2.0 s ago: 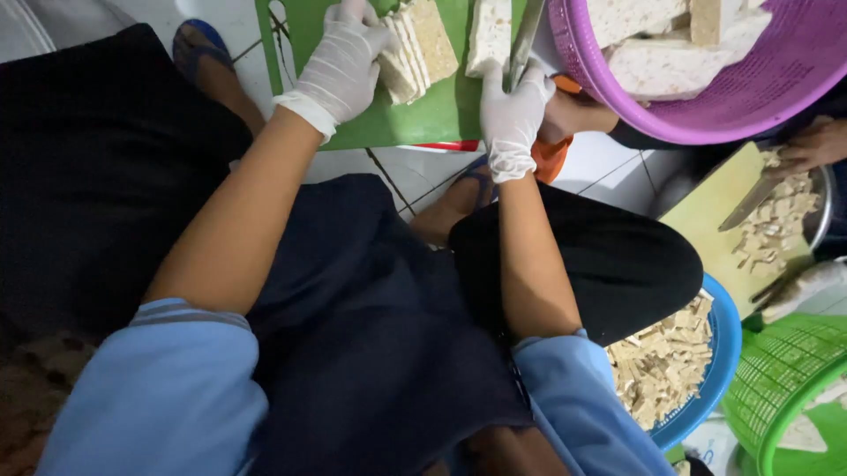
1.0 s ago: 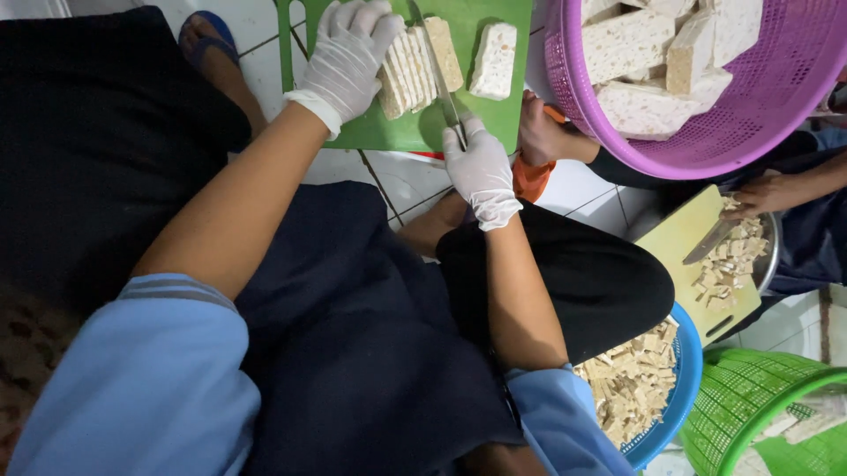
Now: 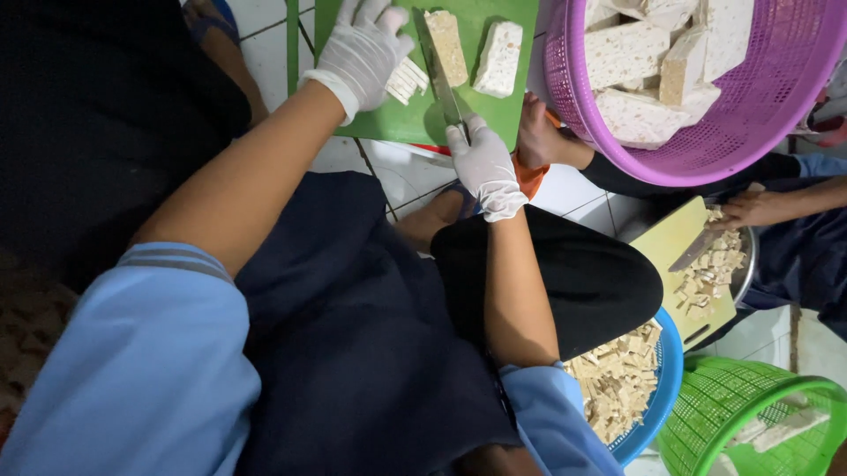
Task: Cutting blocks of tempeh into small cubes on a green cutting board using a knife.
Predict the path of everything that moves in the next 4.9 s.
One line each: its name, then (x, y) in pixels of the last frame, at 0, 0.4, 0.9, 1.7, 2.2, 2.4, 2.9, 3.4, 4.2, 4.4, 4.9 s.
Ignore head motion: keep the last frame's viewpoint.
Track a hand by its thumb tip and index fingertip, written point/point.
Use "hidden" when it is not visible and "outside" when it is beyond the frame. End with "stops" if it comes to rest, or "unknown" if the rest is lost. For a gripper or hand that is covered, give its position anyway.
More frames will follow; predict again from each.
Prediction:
kitchen knife: (445, 87) (442, 88) (434, 86) (432, 87) (421, 88) (420, 85) (416, 69) (405, 69) (405, 68) (414, 66) (396, 57)
thick stack of tempeh slices: (401, 75) (382, 78) (383, 66) (388, 61) (381, 65) (378, 62) (381, 62) (374, 61) (379, 55) stops
left hand: (367, 86)/(402, 44) (401, 89)/(375, 64) (381, 90)/(367, 55) (392, 82)/(373, 51) (376, 86)/(368, 45) (372, 86)/(363, 47) (364, 79)/(356, 50) (379, 87)/(354, 48) (385, 71)/(358, 47) (385, 70)/(357, 15) (364, 52)/(348, 48)
right hand: (453, 128)/(457, 121) (452, 129)/(456, 119) (446, 131)/(449, 126) (441, 132)/(448, 131) (422, 137)/(433, 132) (425, 133)/(439, 133) (424, 127)/(436, 118) (414, 125)/(426, 119) (406, 115)/(423, 103) (420, 113)/(430, 96) (406, 108)/(417, 93)

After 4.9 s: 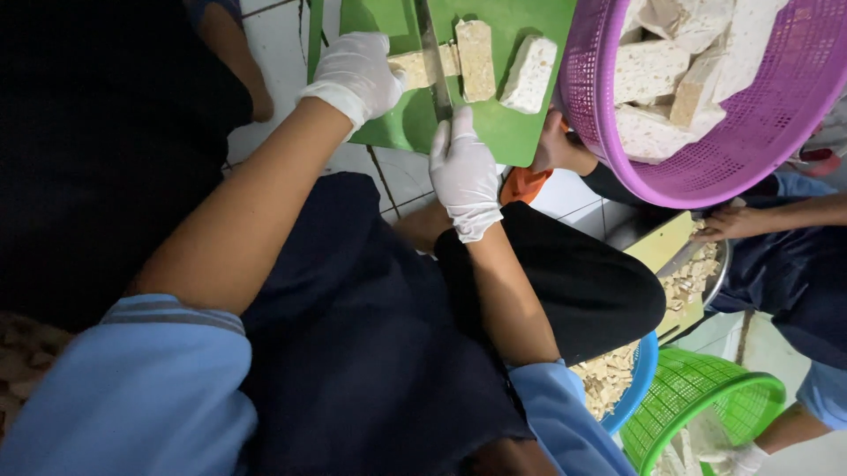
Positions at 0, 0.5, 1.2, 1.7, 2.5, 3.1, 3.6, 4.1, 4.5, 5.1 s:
kitchen knife: (437, 75) (435, 71) (420, 72) (424, 74) (417, 79) (413, 79) (410, 77) (414, 78) (409, 84) (412, 87)
left hand: (403, 65)/(383, 57) (399, 70)/(382, 74) (398, 69)/(381, 68) (398, 70)/(381, 67) (386, 81)/(369, 60) (383, 80)/(368, 68) (393, 76)/(370, 78) (380, 85)/(366, 60) (387, 78)/(368, 69) (381, 90)/(371, 77)
right hand: (443, 130)/(454, 113) (441, 121)/(447, 103) (424, 123)/(430, 111) (434, 132)/(446, 110) (431, 135)/(435, 118) (424, 128)/(426, 115) (418, 129)/(432, 108) (428, 129)/(432, 111) (420, 137)/(427, 124) (426, 140)/(432, 122)

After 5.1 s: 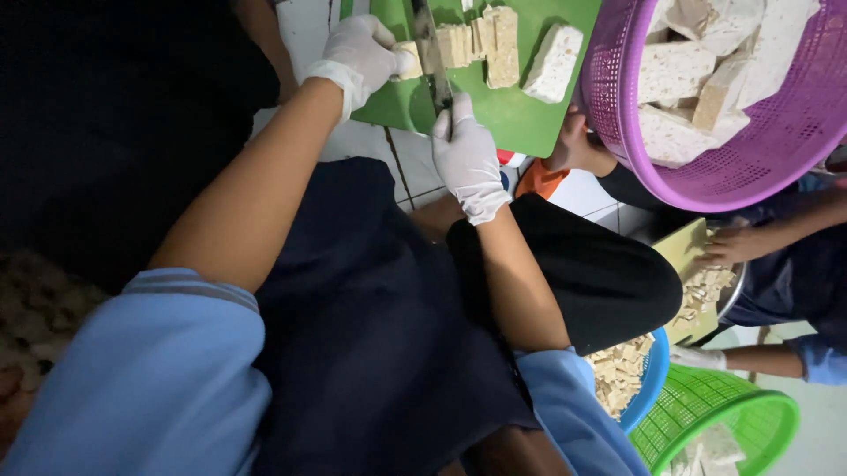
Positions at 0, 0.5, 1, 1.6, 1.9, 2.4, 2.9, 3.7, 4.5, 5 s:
kitchen knife: (434, 63) (421, 66) (430, 65) (419, 69) (412, 69) (422, 69) (419, 68) (423, 65) (417, 87) (409, 89)
left hand: (403, 67)/(395, 54) (414, 70)/(397, 56) (415, 65)/(397, 54) (405, 68)/(400, 55) (405, 60)/(399, 54) (412, 68)/(396, 49) (408, 72)/(401, 54) (393, 70)/(403, 47) (376, 90)/(394, 59) (381, 72)/(388, 63)
right hand: (445, 117)/(452, 101) (432, 120)/(445, 95) (441, 119)/(449, 106) (429, 124)/(447, 96) (423, 118)/(430, 110) (432, 121)/(442, 102) (428, 121)/(442, 96) (431, 116)/(439, 105) (429, 139)/(437, 115) (416, 144)/(432, 119)

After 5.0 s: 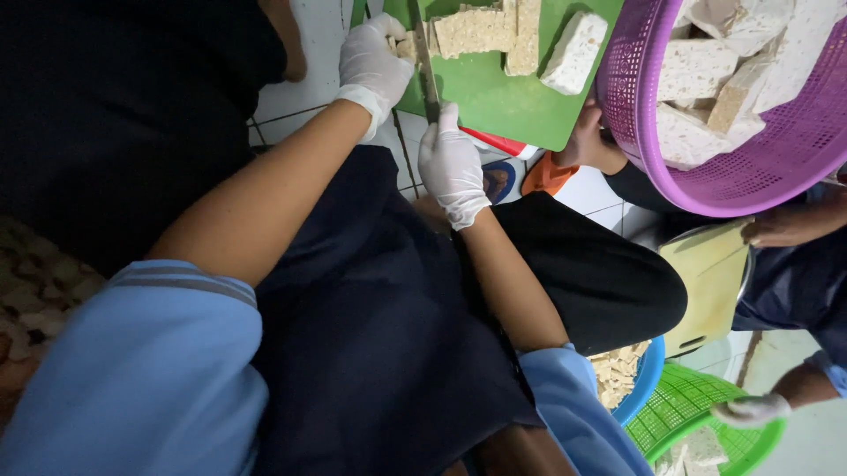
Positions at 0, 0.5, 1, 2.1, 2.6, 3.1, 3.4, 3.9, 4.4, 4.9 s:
kitchen knife: (426, 71) (427, 67) (424, 75) (431, 66) (518, 56) (532, 58) (535, 64) (528, 67) (518, 55) (519, 40)
thick stack of tempeh slices: (457, 34) (459, 35) (465, 34) (466, 33) (488, 34) (498, 41) (494, 50) (497, 46) (489, 47) (497, 34)
left hand: (398, 51)/(405, 43) (396, 59)/(398, 55) (385, 64)/(392, 60) (403, 38)/(397, 48) (472, 36)/(490, 3) (490, 53)/(493, 35) (488, 53)/(505, 45) (471, 47)/(504, 28) (496, 42)/(505, 19) (497, 54)/(509, 40)
right hand: (430, 130)/(447, 105) (440, 131)/(450, 95) (435, 136)/(445, 116) (439, 122)/(447, 104) (506, 113)/(507, 84) (513, 96)/(497, 110) (534, 88)/(510, 88) (502, 104)/(517, 65) (523, 78)/(516, 40) (515, 69)/(510, 40)

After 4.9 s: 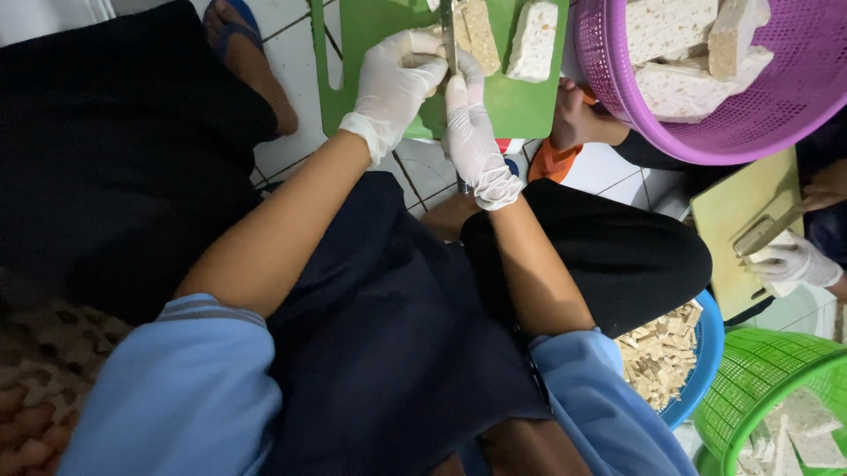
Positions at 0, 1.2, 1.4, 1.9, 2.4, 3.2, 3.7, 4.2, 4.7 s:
kitchen knife: (451, 50) (496, 52) (490, 36) (484, 14) (594, 43) (500, 79) (424, 98) (434, 94) (432, 101)
thick stack of tempeh slices: (430, 50) (423, 49) (420, 48) (421, 51) (447, 34) (479, 27) stops
smaller tan stack of tempeh slices: (478, 36) (476, 33) (477, 34) (470, 35) (542, 41) (462, 61) (387, 62) (390, 42) (402, 45)
left hand: (440, 66)/(448, 51) (385, 44)/(383, 24) (391, 67)/(364, 43) (403, 99)/(376, 56) (405, 24)/(405, 34) (479, 85)/(491, 66) (385, 71)/(381, 68) (397, 65)/(372, 43) (430, 72)/(407, 20)
right hand: (453, 77)/(445, 52) (478, 70)/(504, 52) (474, 61)/(504, 35) (477, 64)/(492, 37) (530, 75)/(542, 58) (456, 118)/(487, 83) (433, 141)/(430, 138) (450, 138)/(448, 119) (447, 147)/(447, 119)

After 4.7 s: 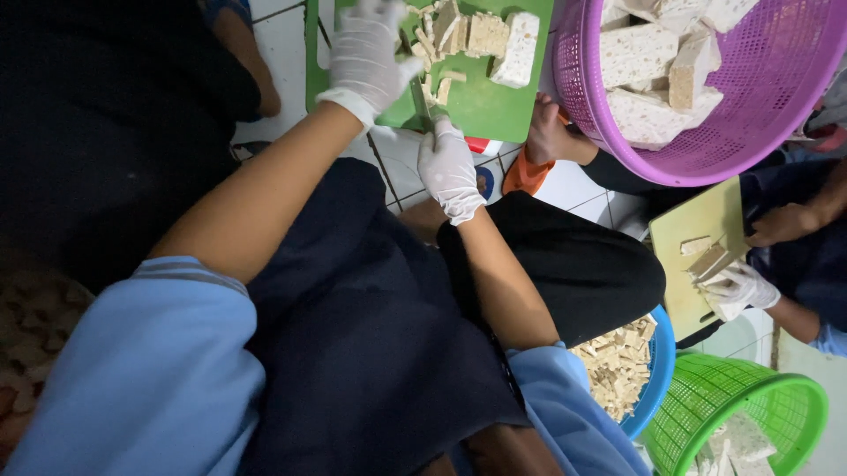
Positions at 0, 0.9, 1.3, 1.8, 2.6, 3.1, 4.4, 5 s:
kitchen knife: (420, 90) (425, 82) (425, 80) (414, 79) (409, 78) (405, 80) (411, 74) (406, 81)
smaller tan stack of tempeh slices: (394, 37) (394, 64) (393, 64) (393, 63) (393, 59) (391, 64) (405, 56) (397, 53)
left hand: (420, 59)/(403, 5) (390, 86)/(371, 51) (392, 86)/(372, 53) (393, 84)/(373, 52) (388, 82)/(372, 58) (354, 95)/(358, 65) (357, 88)/(368, 55) (354, 74)/(369, 36)
right hand: (430, 136)/(432, 110) (438, 127)/(438, 107) (434, 121)/(441, 118) (435, 143)/(435, 105) (418, 126)/(428, 103) (416, 128)/(428, 110) (421, 121)/(425, 109) (414, 124)/(422, 104)

